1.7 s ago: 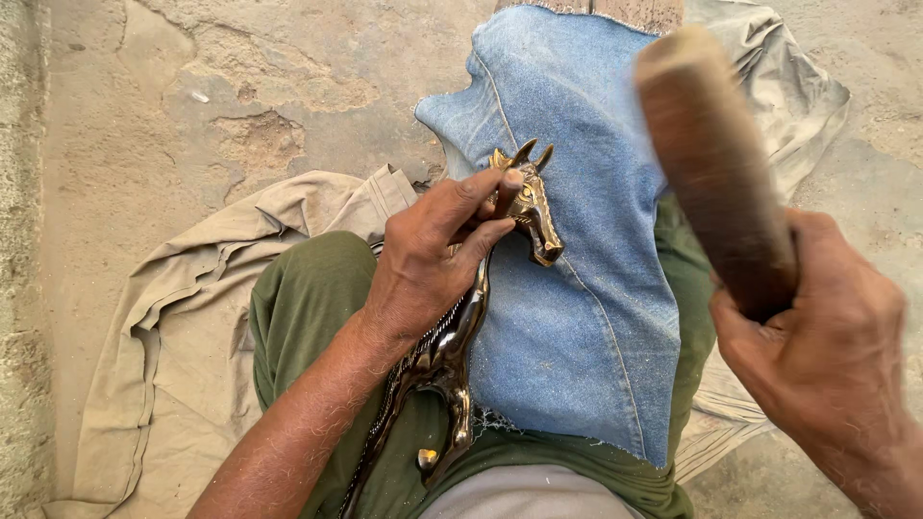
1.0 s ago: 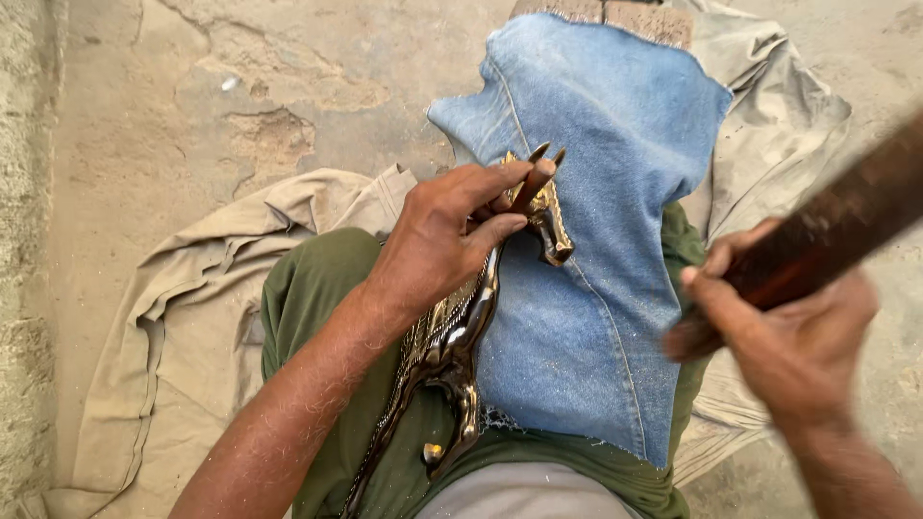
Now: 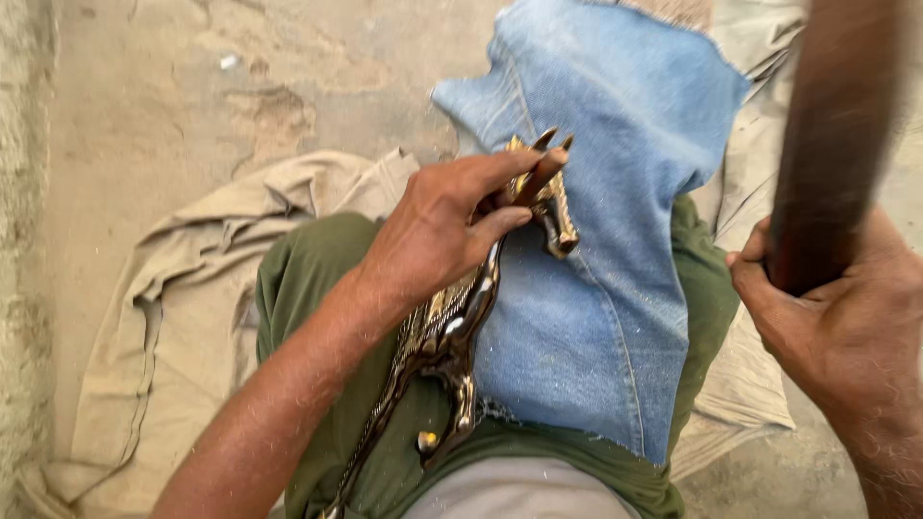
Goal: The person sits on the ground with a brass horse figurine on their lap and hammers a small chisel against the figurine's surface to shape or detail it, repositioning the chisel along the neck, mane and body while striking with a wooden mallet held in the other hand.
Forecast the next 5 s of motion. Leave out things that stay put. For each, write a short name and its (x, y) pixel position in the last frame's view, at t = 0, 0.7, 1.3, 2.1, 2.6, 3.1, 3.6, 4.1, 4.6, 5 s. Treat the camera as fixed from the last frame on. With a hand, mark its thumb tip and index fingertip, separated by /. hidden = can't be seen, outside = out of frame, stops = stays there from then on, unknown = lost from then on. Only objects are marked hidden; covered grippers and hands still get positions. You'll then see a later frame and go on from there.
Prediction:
wooden mallet: (834, 144) (764, 148) (763, 138) (671, 188) (690, 147) (787, 156) (727, 142) (754, 139) (691, 164) (702, 177)
small chisel: (541, 176) (543, 187) (539, 183) (529, 186) (519, 188) (522, 196) (523, 192) (521, 197) (521, 200) (550, 195)
brass horse figurine: (457, 313) (459, 324) (461, 318) (456, 324) (458, 321) (458, 326) (455, 317) (453, 322) (453, 317) (479, 302)
left hand: (527, 217)/(545, 149) (531, 229)/(539, 158) (533, 230)/(559, 158) (522, 231)/(536, 159) (519, 232)/(526, 164) (518, 237)/(517, 179) (512, 241)/(514, 183) (513, 247)/(510, 194) (515, 250)/(520, 186) (539, 238)/(554, 184)
right hand: (737, 260)/(772, 228) (742, 258)/(751, 234) (728, 253)/(746, 239) (735, 263)/(744, 237) (723, 250)/(735, 218) (730, 246)/(741, 208) (722, 253)/(714, 204) (732, 249)/(722, 212) (724, 266)/(725, 219) (721, 247)/(735, 226)

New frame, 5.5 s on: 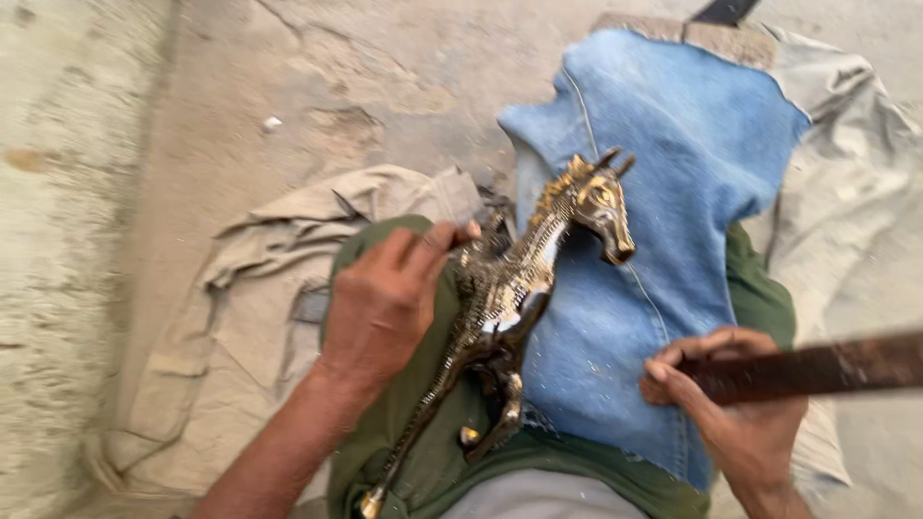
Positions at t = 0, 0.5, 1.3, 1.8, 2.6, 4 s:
wooden mallet: (800, 372) (879, 318) (866, 204) (828, 229) (857, 264) (835, 250)
small chisel: (459, 236) (576, 233) (584, 242) (605, 251) (604, 262) (604, 273)
brass horse figurine: (505, 296) (510, 337) (503, 349) (501, 346) (499, 348) (502, 365)
left hand: (439, 264)/(450, 222) (569, 279)/(570, 220) (569, 289)/(586, 223) (584, 290)/(614, 231) (573, 300)/(613, 242) (575, 304)/(600, 257)
right hand: (666, 364)/(704, 333) (761, 363)/(806, 316) (790, 310)/(801, 274) (753, 348)/(776, 320) (745, 388)/(787, 367) (737, 378)/(773, 370)

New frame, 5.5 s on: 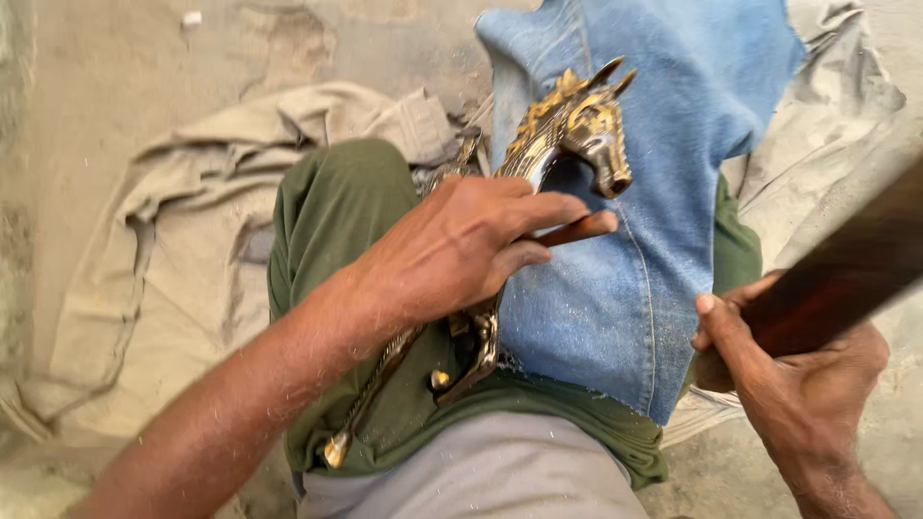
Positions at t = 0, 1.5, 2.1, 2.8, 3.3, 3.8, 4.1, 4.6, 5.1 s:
wooden mallet: (829, 277) (645, 219) (719, 193) (701, 166) (647, 165) (543, 211) (564, 211) (577, 176) (555, 185)
small chisel: (578, 231) (550, 226) (558, 220) (519, 216) (506, 232) (467, 242) (462, 240) (463, 237) (481, 258)
brass horse figurine: (483, 296) (478, 300) (488, 285) (480, 257) (473, 236) (480, 252) (478, 243) (479, 236) (474, 229)
left hand: (548, 263)/(589, 215) (539, 263)/(560, 202) (542, 259)/(580, 203) (522, 256)/(531, 185) (502, 266)/(503, 211) (478, 271)/(466, 228) (476, 267)/(459, 219) (478, 268)/(459, 215) (486, 280)/(478, 242)
right hand: (686, 315)/(715, 308) (692, 318)/(715, 293) (640, 313)/(664, 305) (711, 271)/(726, 250) (660, 260)/(670, 223) (666, 285)/(671, 228) (692, 290)/(689, 229) (701, 285)/(703, 226) (653, 283)/(658, 228)

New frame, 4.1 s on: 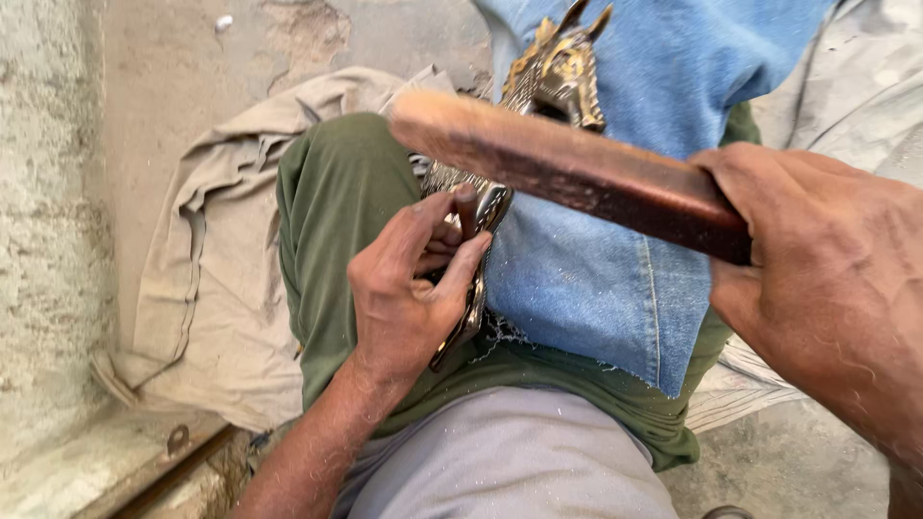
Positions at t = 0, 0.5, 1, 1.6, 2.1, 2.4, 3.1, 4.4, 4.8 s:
wooden mallet: (574, 176) (588, 138) (561, 147) (837, 182) (771, 129) (836, 130) (684, 205) (774, 172) (650, 194)
small chisel: (466, 211) (469, 208) (486, 228) (473, 208) (500, 198) (514, 207) (516, 215) (480, 207) (477, 210)
brass horse figurine: (483, 213) (485, 206) (477, 199) (488, 204) (480, 191) (481, 183) (482, 188) stops
left hand: (484, 238)/(461, 190) (486, 239)/(462, 186) (494, 251)/(481, 211) (480, 237)/(471, 185) (502, 237)/(504, 177) (510, 242)/(522, 192) (508, 240)/(512, 190) (495, 230)/(477, 185) (493, 235)/(472, 191)
right hand: (719, 252)/(712, 185) (731, 247)/(732, 180) (673, 247)/(675, 186) (672, 255)/(714, 240) (712, 279)/(738, 247) (738, 258)/(759, 225) (734, 279)/(756, 237) (740, 276)/(766, 239) (756, 273)/(772, 213)

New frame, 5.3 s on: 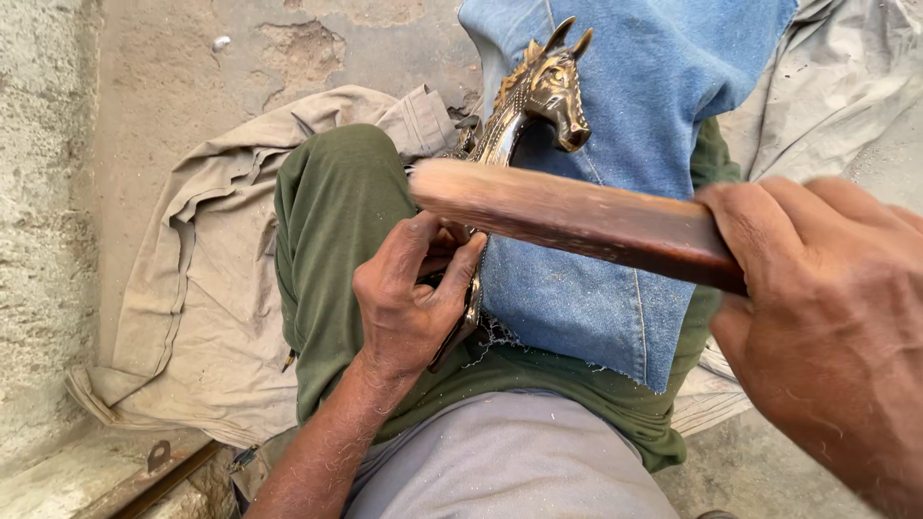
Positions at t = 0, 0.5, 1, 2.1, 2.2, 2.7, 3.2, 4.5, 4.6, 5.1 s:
wooden mallet: (580, 221) (598, 132) (664, 134) (660, 181) (636, 186) (834, 159) (799, 301) (791, 314) (730, 304) (785, 331)
small chisel: (459, 232) (457, 229) (455, 226) (472, 227) (467, 244) (501, 195) (605, 221) (645, 272) (635, 278) (601, 281)
brass horse figurine: (479, 238) (474, 201) (474, 202) (471, 198) (470, 203) (477, 212) (487, 237) (513, 237) (509, 238) (494, 238)
left hand: (479, 241)/(454, 216) (479, 244)/(458, 219) (478, 240)/(456, 211) (483, 241)/(470, 212) (480, 245)/(471, 220) (496, 235)/(516, 180) (626, 229)/(587, 226) (652, 288)/(610, 253) (644, 294)/(606, 262) (629, 306)/(583, 276)
right hand: (723, 271)/(711, 202) (690, 271)/(709, 205) (686, 241)/(697, 182) (696, 255)/(724, 224) (750, 284)/(771, 244) (699, 266)/(734, 244) (648, 372)/(687, 338) (642, 360)/(662, 361) (632, 368)/(660, 355) (645, 357)/(675, 348)

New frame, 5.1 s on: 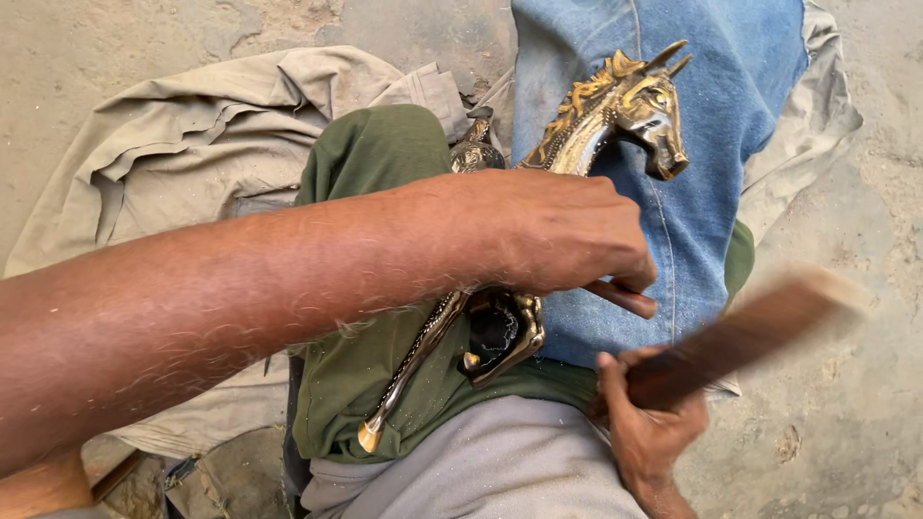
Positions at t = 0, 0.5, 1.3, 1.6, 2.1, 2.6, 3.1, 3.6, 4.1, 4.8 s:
wooden mallet: (736, 343) (807, 422) (827, 366) (689, 313) (783, 395) (757, 398) (861, 149) (757, 54) (775, 73) outside
small chisel: (620, 297) (622, 295) (621, 260) (597, 249) (505, 162) (529, 119) (578, 99) (574, 107) (580, 117) (561, 109)
brass horse figurine: (508, 242) (517, 246) (519, 252) (515, 254) (510, 236) (489, 237) (494, 241) (495, 241) (494, 243) (502, 244)
left hand: (651, 323)/(598, 289) (571, 285)/(594, 279) (562, 261)/(604, 250) (543, 245)/(576, 237) (502, 216)/(516, 148) (529, 176)/(536, 122) (570, 154)/(590, 71) (570, 153)/(590, 74) (571, 158)/(593, 82) (565, 158)/(563, 88)
right hand: (613, 360)/(641, 353) (660, 372)/(688, 379) (688, 379)/(711, 377) (638, 382)/(660, 372) (712, 370)/(733, 372) (647, 335)/(671, 328) (759, 227)/(809, 194) (811, 158)/(826, 136) (835, 161)/(844, 123) (850, 75)/(863, 23)

